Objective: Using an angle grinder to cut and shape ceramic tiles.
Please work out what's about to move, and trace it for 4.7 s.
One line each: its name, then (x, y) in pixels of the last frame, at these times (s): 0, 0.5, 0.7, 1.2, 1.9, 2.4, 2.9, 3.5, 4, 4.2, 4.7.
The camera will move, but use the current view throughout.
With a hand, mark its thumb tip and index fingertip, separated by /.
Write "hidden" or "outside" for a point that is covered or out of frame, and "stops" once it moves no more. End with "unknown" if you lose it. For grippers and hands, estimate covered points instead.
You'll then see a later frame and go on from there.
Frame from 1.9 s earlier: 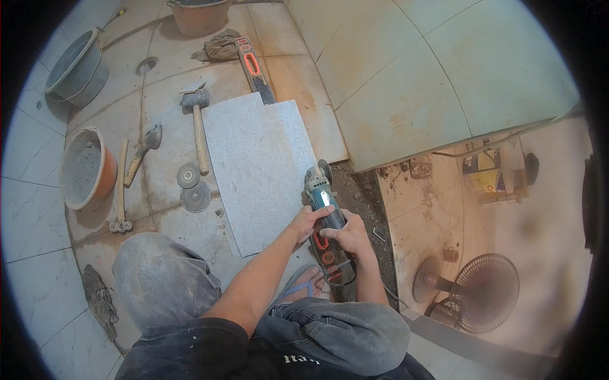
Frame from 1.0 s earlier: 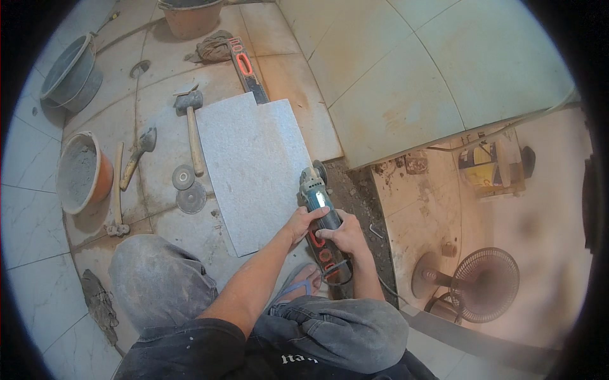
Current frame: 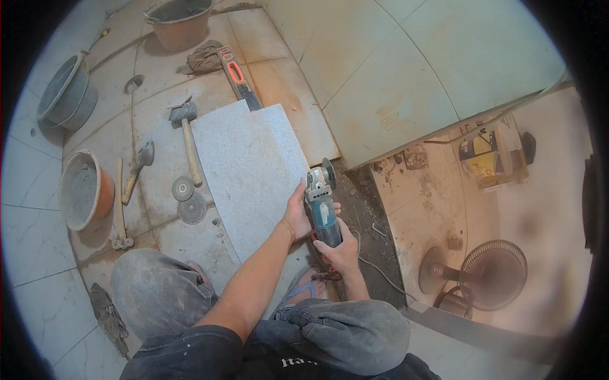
teal angle grinder: (323, 207) (338, 241) (334, 243) (331, 243) (338, 251) (326, 244) (321, 246) (316, 247) (313, 250) stops
dark cutting disc with blue center: (329, 174) (361, 207) (358, 205) (357, 209) (353, 215) (349, 212) (347, 217) (344, 215) (342, 220) (346, 218) (348, 223)
left hand: (299, 178)/(330, 192) (332, 205)/(351, 219) (334, 206)/(350, 218) (335, 208)/(348, 221) (330, 214)/(348, 222) (321, 202)/(340, 219) (314, 206)/(335, 222) (309, 206)/(332, 223) (304, 208)/(327, 227) (304, 207)/(328, 226) (307, 213)/(331, 232)
right hand: (316, 243)/(329, 219) (359, 192)/(347, 199) (349, 207)/(350, 193) (358, 206)/(354, 192) (353, 205)/(350, 196) (353, 199)/(353, 211) (347, 208)/(349, 216) (342, 221)/(343, 215) (336, 215)/(338, 218) (340, 223)/(344, 219) (348, 220)/(346, 225)

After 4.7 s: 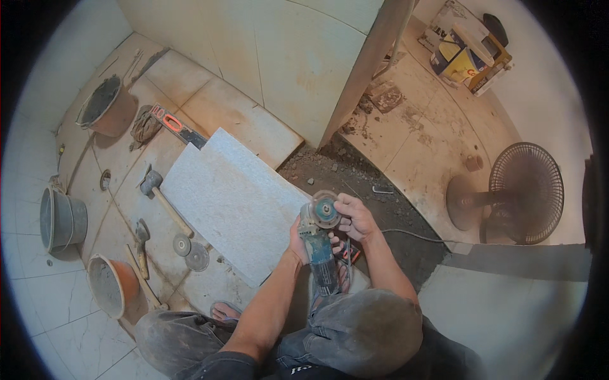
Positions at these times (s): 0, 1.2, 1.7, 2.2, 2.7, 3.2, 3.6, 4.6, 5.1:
teal angle grinder: (319, 247) (281, 218) (283, 210) (278, 213) (283, 221) stops
dark cutting disc with blue center: (325, 209) (387, 143) stops
yellow-backed gray grinding disc: (182, 244) (182, 244) (185, 241) (226, 200) (254, 196) (257, 196) (254, 199) stops
left hand: (297, 210)/(328, 218) (250, 195)/(259, 193) (192, 242)/(170, 243) (220, 196)/(225, 201) (250, 191)/(253, 192) stops
right hand: (335, 201)/(337, 206) (286, 244)/(292, 232) (289, 237)/(306, 219) (283, 240)/(297, 211) (291, 224)/(299, 209) (269, 194)/(264, 179) (258, 194)/(254, 186) (258, 203)/(260, 193) (258, 201)/(249, 194)

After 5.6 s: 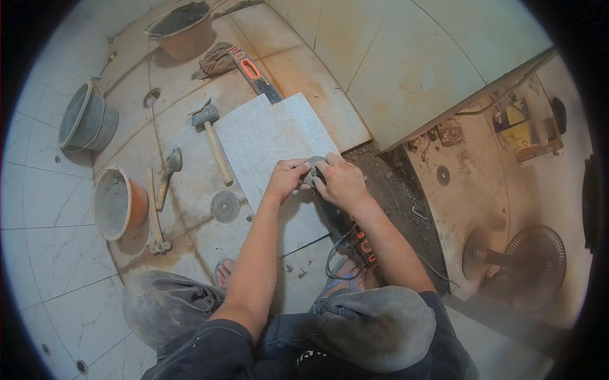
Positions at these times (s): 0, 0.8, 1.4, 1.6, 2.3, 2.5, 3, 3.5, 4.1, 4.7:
teal angle grinder: (331, 211) (330, 211) (326, 209) (336, 206) (355, 222) (362, 225) (366, 230) (377, 238) (401, 251) (382, 200)
yellow-backed gray grinding disc: (315, 171) (317, 171) (309, 173) (326, 177) (384, 185) (389, 185) (389, 198) (396, 202) (423, 234) (392, 165)
left hand: (308, 164)/(313, 164) (308, 164)/(313, 164) (288, 164)/(298, 168) (306, 170)/(321, 170) (351, 185)/(375, 198) (358, 187)/(379, 200) (361, 193)/(381, 210) (373, 202)/(387, 213) (407, 237)/(397, 242) (376, 183)/(380, 193)
right hand: (314, 178)/(322, 171) (318, 186)/(324, 175) (311, 187)/(309, 156) (326, 191)/(326, 157) (377, 186)/(382, 173) (390, 186)/(390, 183) (393, 193)/(393, 189) (407, 193)/(395, 189) (434, 219)/(417, 213) (363, 237)/(370, 223)

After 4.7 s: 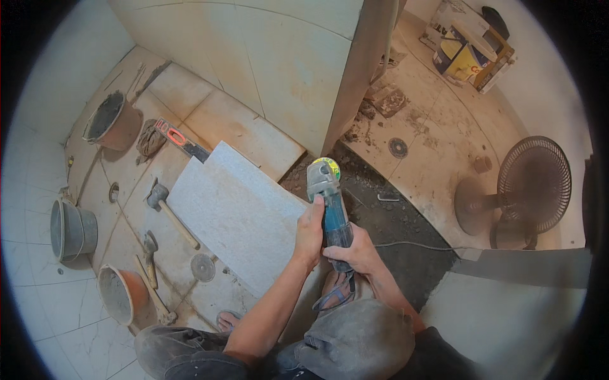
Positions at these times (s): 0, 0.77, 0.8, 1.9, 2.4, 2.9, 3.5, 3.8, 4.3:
teal angle grinder: (332, 209) (334, 214) (336, 214) (367, 214) (229, 205) (202, 235) (199, 235) (190, 229) (180, 218)
notched gray ceramic tile: (238, 215) (238, 215) (238, 215) (199, 227) (189, 239) (179, 247) stops
yellow-backed gray grinding disc: (327, 170) (333, 175) (335, 174) (355, 178) (191, 207) (169, 241) (171, 242) (164, 236) (154, 227)
left hand: (315, 197)/(329, 202) (313, 199)/(332, 211) (316, 200)/(331, 213) (270, 299)/(273, 281) (244, 313)/(234, 298) (238, 311)/(228, 310) (241, 308)/(232, 309) (240, 306)/(230, 310) (245, 318)/(232, 310)
right hand: (325, 253)/(330, 235) (326, 257)/(335, 234) (330, 256)/(340, 231) (355, 231)/(366, 204) (239, 241)/(232, 202) (199, 269)/(205, 224) (197, 271)/(205, 229) (190, 260)/(196, 225) (178, 246)/(187, 217)

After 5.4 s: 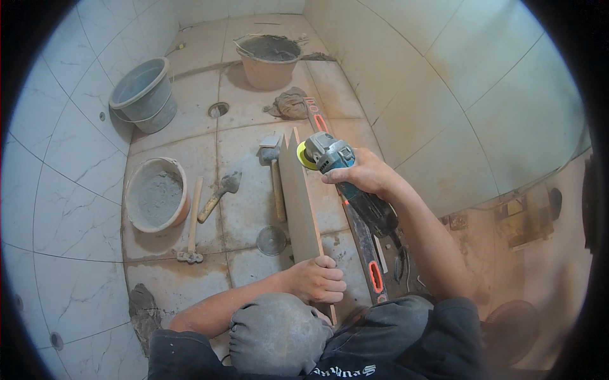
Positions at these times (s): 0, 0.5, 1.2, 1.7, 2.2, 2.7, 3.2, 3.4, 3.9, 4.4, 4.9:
teal angle grinder: (344, 171) (337, 152) (343, 167) (334, 152) (342, 168) (336, 153) (335, 152) (339, 164) (351, 204) (336, 158) (334, 151)
yellow-backed gray grinding disc: (308, 155) (304, 137) (305, 153) (302, 138) (304, 155) (302, 139) (300, 138) (302, 148) (311, 190) (300, 145) (299, 137)
left hand: (326, 320)/(325, 295) (329, 324)/(324, 295) (330, 313)/(325, 294) (327, 322)/(324, 295) (328, 320)/(326, 294) (329, 323)/(324, 295) (330, 322)/(325, 294) (331, 315)/(326, 295) (330, 300)/(324, 295) (329, 319)/(322, 295) (329, 324)/(323, 295)
right hand: (327, 182)/(334, 173) (320, 161)/(326, 153) (324, 178)/(331, 171) (318, 158)/(323, 148) (323, 178)/(332, 172) (318, 160)/(323, 150) (316, 157)/(323, 151) (321, 171)/(328, 162) (337, 220)/(344, 197) (321, 169)/(326, 157) (315, 158)/(328, 151)

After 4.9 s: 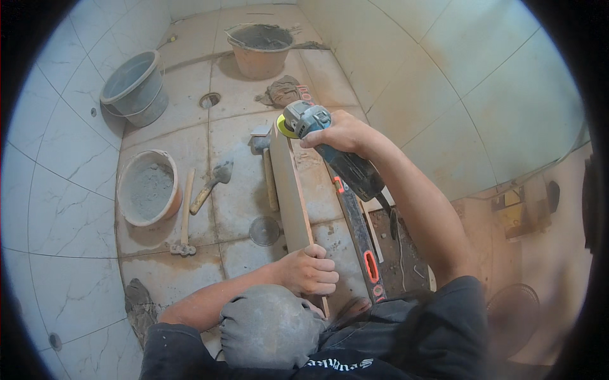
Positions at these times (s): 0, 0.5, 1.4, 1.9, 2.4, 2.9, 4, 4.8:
teal angle grinder: (324, 139) (337, 186) (342, 198) (326, 151) (327, 157) (342, 211) (330, 170) (334, 181)
yellow-backed gray grinding disc: (287, 125) (296, 172) (298, 187) (286, 139) (285, 144) (300, 200) (290, 160) (291, 173)
left hand: (322, 317)/(315, 287) (318, 312)/(314, 288) (317, 293)/(313, 288) (316, 293)/(310, 288) (315, 317)/(309, 287) (324, 313)/(310, 294) (325, 312)/(316, 308) (325, 312)/(315, 308)
right hand: (304, 146)/(318, 139) (325, 204)/(331, 182) (331, 221)/(341, 194) (309, 163)/(321, 153) (311, 168)/(322, 157) (335, 233)/(345, 204) (318, 187)/(332, 172) (324, 203)/(333, 182)

